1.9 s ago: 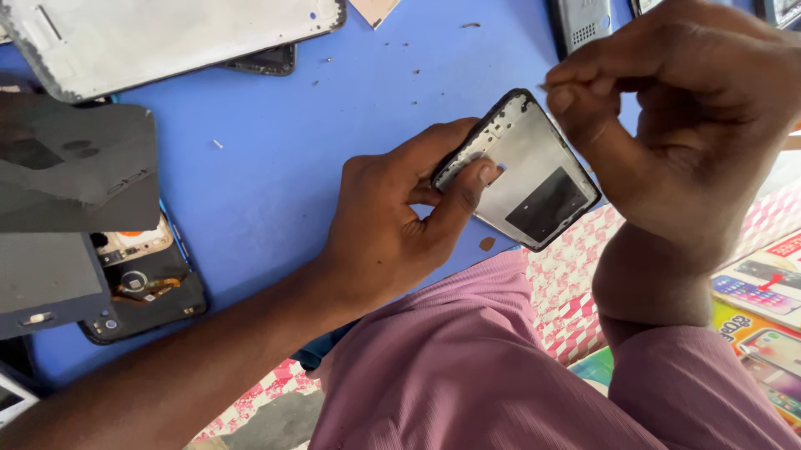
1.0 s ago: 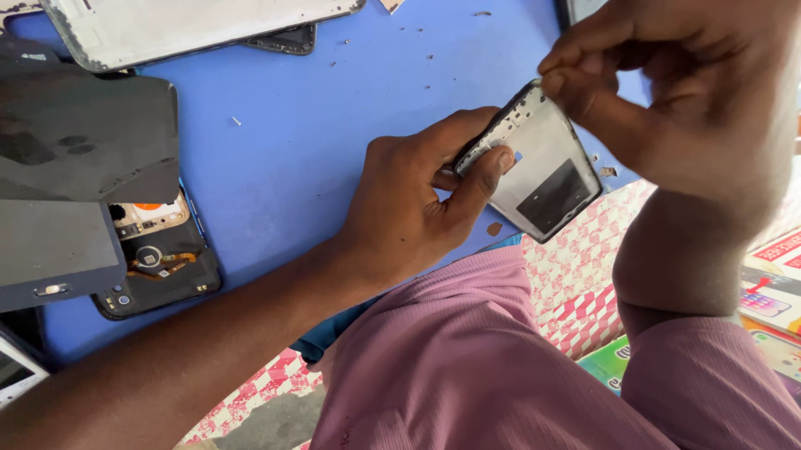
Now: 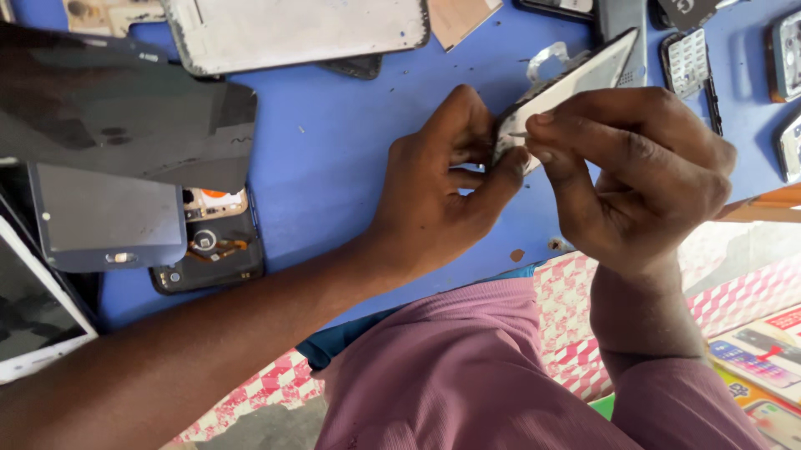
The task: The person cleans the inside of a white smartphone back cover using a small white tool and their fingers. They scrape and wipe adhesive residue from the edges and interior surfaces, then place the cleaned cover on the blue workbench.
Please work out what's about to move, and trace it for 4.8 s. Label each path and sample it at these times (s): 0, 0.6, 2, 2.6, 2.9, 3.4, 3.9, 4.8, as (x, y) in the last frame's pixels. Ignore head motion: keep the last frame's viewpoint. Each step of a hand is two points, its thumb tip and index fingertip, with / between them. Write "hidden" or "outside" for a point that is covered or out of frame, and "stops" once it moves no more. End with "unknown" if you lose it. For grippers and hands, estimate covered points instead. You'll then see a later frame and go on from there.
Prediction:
white smartphone cover with black rim and dark patch: (569, 87) (563, 85) (571, 81) (561, 90) (550, 107) (583, 145) (590, 144) (583, 140)
small white scraper blade: (519, 134) hidden hidden hidden hidden (592, 90) (601, 88) (593, 87)
left hand: (522, 153)/(486, 144) (518, 143)/(486, 144) (520, 141)/(492, 138) (520, 135)/(492, 131) (519, 119)/(492, 120) (558, 79)/(545, 52) (551, 62)/(536, 59) (546, 33)/(538, 54)
right hand: (542, 135)/(548, 123) (508, 133)/(523, 125) (524, 131)/(542, 118) (574, 105)/(567, 112) (583, 50)/(567, 46) (560, 132)/(552, 118) (571, 131)/(564, 108) (562, 125)/(557, 113)

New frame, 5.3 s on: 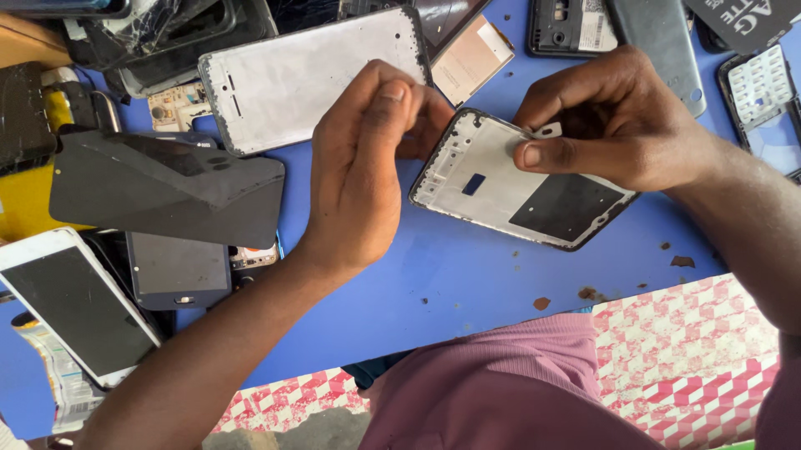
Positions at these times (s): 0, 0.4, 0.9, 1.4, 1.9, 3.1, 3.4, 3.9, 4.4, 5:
white smartphone cover with black rim and dark patch: (516, 183) (516, 199) (529, 210) (527, 210) (516, 206) (520, 202) (547, 218) (569, 228) (567, 227) (557, 223)
small white scraper blade: (547, 130) (542, 147) hidden hidden hidden (560, 119) (560, 132) (555, 127) stops
left hand: (406, 84)/(428, 130) (452, 125)/(461, 120) (441, 130)/(448, 115) (445, 123)/(450, 119) (412, 99)/(416, 89) (523, 294)/(487, 73) (532, 312)/(501, 84) (547, 281)/(491, 97) (544, 298)/(513, 88) (532, 290)/(506, 88)
right hand: (522, 162)/(519, 153) (525, 173)/(517, 175) (524, 171)/(520, 180) (520, 172)/(518, 182) (524, 169)/(526, 181) (538, 136)/(525, 118) (532, 154)/(531, 135) (530, 150)/(529, 135) (537, 150)/(535, 136) (529, 149)/(521, 138)

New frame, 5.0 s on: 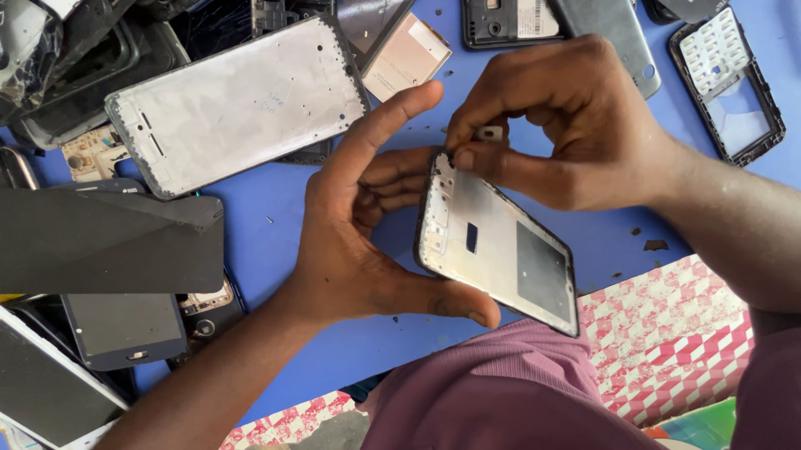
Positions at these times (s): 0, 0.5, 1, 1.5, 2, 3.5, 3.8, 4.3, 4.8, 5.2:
white smartphone cover with black rim and dark patch: (498, 246) (518, 255) (511, 252) (491, 252) (478, 249) (480, 249) (477, 252) (454, 258) (453, 258) (459, 259)
small white scraper blade: (488, 132) (486, 131) (485, 129) (483, 127) (506, 74) hidden hidden (447, 145) (451, 147) (455, 149)
left hand: (480, 323)/(426, 99) (501, 328)/(443, 113) (496, 311)/(434, 113) (485, 308)/(432, 115) (469, 317)/(442, 136) (455, 289)/(430, 151) (453, 282)/(435, 151) (427, 285)/(431, 127) (427, 293)/(434, 131) (443, 294)/(440, 127)
right hand: (469, 159)/(457, 147) (477, 171)/(469, 156) (463, 162)/(462, 150) (469, 153)/(464, 152) (487, 102)/(471, 89) (462, 141)/(457, 133) (460, 139)/(456, 131) (456, 146)/(459, 132) (467, 143)/(469, 129) (473, 133)/(469, 120)

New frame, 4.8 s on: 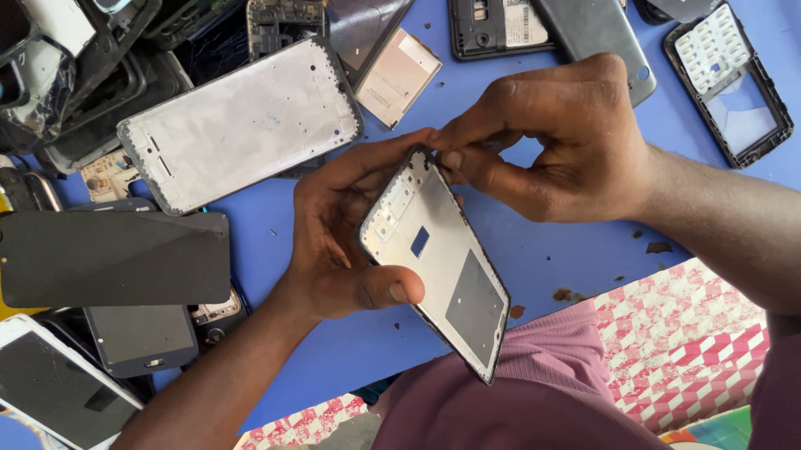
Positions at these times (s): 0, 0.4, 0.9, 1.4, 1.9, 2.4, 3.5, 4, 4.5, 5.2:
white smartphone cover with black rim and dark patch: (438, 260) (444, 261) (437, 268) (423, 264) (418, 271) (416, 267) (412, 270) stops
small white scraper blade: (436, 156) (440, 157) (437, 157) (435, 156) (437, 161) (440, 166) hidden (442, 167) (444, 170) (446, 175)
left hand: (410, 293)/(422, 141) (425, 294)/(426, 137) (416, 278)/(423, 150) (395, 276)/(417, 141) (394, 280)/(423, 146) (400, 283)/(422, 143) (393, 280)/(431, 152) (370, 276)/(424, 157) (379, 276)/(428, 160) (384, 282)/(429, 153)
right hand: (450, 152)/(451, 139) (457, 142)/(451, 130) (452, 150)/(443, 140) (454, 138)/(449, 134) (475, 148)/(460, 157) (457, 153)/(446, 142) (475, 156)/(464, 149) (471, 159)/(462, 155) (475, 156)/(466, 152) (481, 163)/(469, 162)

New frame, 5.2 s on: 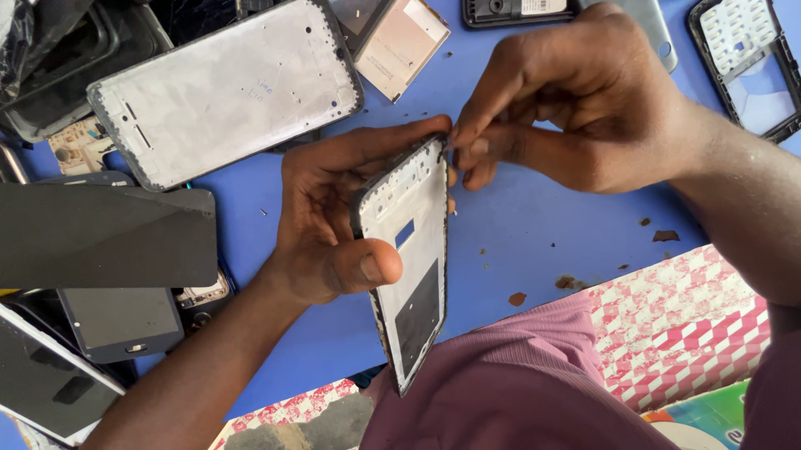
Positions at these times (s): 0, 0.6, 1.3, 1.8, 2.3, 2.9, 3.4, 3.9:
white smartphone cover with black rim and dark patch: (408, 260) (406, 248) (413, 247) (414, 246) (411, 253) (404, 242) (404, 242) (408, 250)
small white scraper blade: (449, 154) (451, 109) hidden hidden hidden hidden hidden hidden
left hand: (381, 271)/(432, 129) (386, 278)/(421, 112) (391, 286)/(408, 122) (393, 275)/(412, 123) (388, 253)/(411, 122) (395, 265)/(410, 116) (399, 270)/(413, 115) (383, 271)/(411, 118)
right hand: (488, 142)/(475, 139) (469, 114)/(460, 88) (443, 125)/(447, 118) (444, 122)/(447, 115) (453, 122)/(449, 129) (455, 142)/(455, 149) (450, 131)/(446, 135) (446, 137)/(447, 142)

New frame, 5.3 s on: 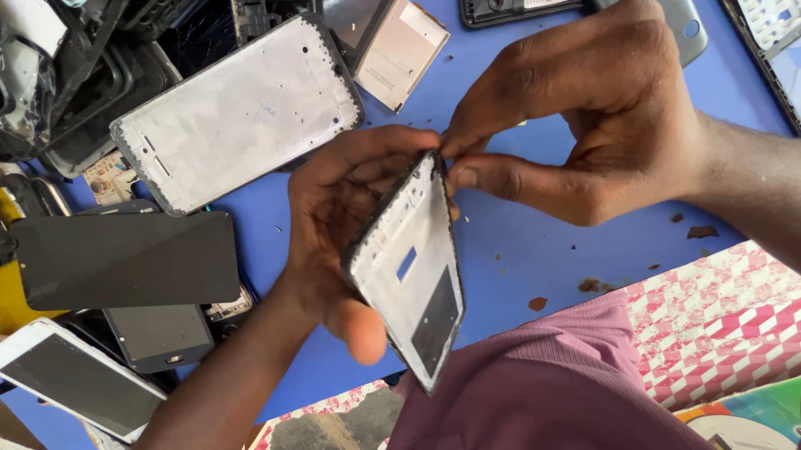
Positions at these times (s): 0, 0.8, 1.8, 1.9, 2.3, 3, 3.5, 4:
white smartphone cover with black rim and dark patch: (413, 267) (450, 258) (431, 251) (435, 246) (444, 244) (466, 257) (453, 243) (457, 235)
small white scraper blade: hidden (481, 122) (548, 47) (521, 55) (486, 91) (470, 111) hidden hidden
left hand: (353, 342)/(421, 136) (419, 335)/(405, 145) (400, 322)/(394, 124) (400, 320)/(395, 121) (401, 313)/(388, 138) (433, 319)/(405, 154) (416, 310)/(380, 133) (419, 310)/(364, 135)
right hand: (466, 167)/(465, 145) (452, 156)/(458, 147) (494, 79)/(497, 90) (484, 78)/(482, 80) (458, 124)/(444, 102) (454, 154)/(448, 141) (471, 71)/(446, 68) (466, 142)/(453, 131)

